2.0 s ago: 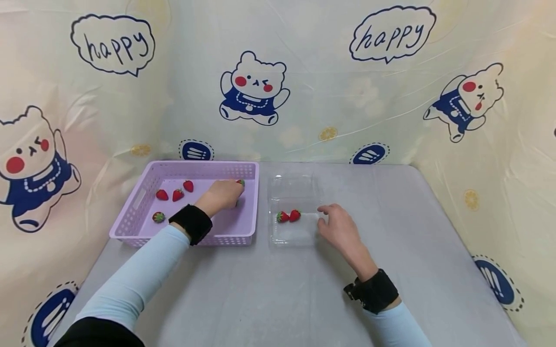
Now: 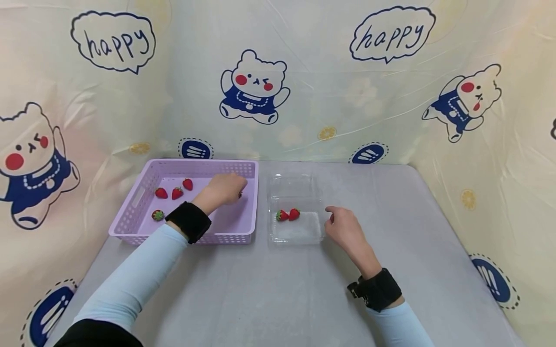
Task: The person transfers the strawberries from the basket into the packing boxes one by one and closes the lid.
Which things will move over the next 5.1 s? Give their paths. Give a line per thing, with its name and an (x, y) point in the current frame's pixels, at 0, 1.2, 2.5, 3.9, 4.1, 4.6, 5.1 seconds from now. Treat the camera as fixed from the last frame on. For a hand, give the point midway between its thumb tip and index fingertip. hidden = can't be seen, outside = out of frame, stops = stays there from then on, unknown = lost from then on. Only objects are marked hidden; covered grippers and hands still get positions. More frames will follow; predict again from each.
red strawberry: (241, 195) (254, 187) (274, 196) (285, 220) (285, 222) stops
left hand: (230, 194) (245, 186) (266, 198) (274, 221) stops

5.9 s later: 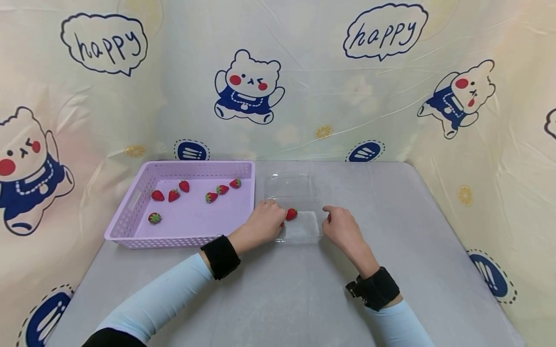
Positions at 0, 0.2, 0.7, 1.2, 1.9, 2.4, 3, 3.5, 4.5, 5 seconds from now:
left hand: (271, 222) (273, 221) (273, 218) (274, 216) (263, 199) (237, 180) (219, 182) (207, 192) (201, 199) (208, 201)
right hand: (318, 215) (318, 215) (318, 216) (318, 215) (315, 213) (307, 210) (301, 212) (294, 211) stops

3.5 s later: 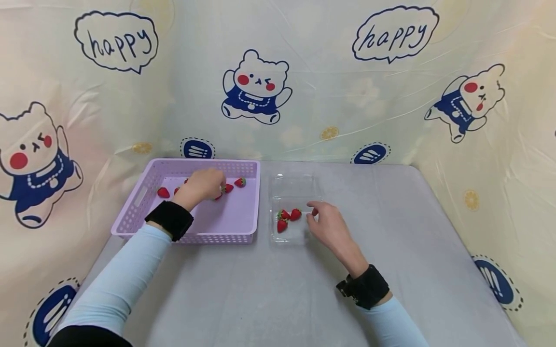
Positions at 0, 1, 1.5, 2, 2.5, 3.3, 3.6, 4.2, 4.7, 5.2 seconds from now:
red strawberry: (217, 197) (218, 198) (215, 203) (216, 204) (219, 206) (219, 207) (219, 207) (223, 204) (227, 202) (233, 199)
left hand: (213, 191) (207, 197) (214, 199) (208, 204) (211, 207) (211, 207) (211, 207) (216, 206) (219, 203) (226, 201)
right hand: (299, 211) (295, 212) (295, 213) (296, 213) (298, 214) (307, 214) (315, 215) (323, 218) stops

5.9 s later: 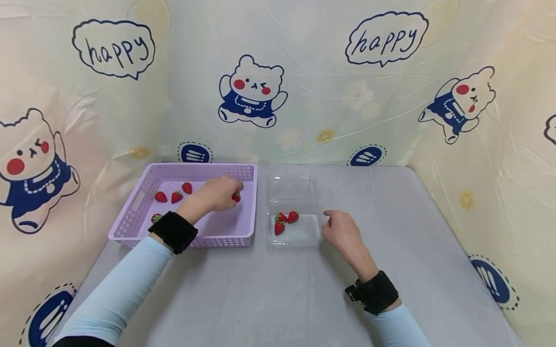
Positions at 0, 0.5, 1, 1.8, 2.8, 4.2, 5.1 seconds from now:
red strawberry: (235, 198) (243, 196) (248, 194) (258, 195) (276, 209) (291, 221) (293, 223)
left hand: (229, 200) (236, 198) (244, 196) (254, 197) (271, 213) (282, 224) (284, 225)

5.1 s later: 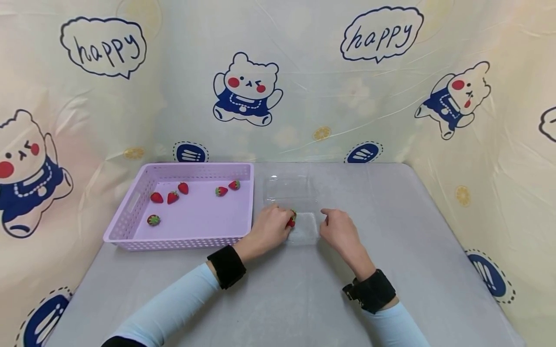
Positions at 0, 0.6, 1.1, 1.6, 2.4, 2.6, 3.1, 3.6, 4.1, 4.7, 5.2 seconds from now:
left hand: (282, 224) (281, 225) (280, 223) (279, 224) (280, 223) (278, 221) (277, 212) (264, 183) (243, 171) (235, 175) (232, 179)

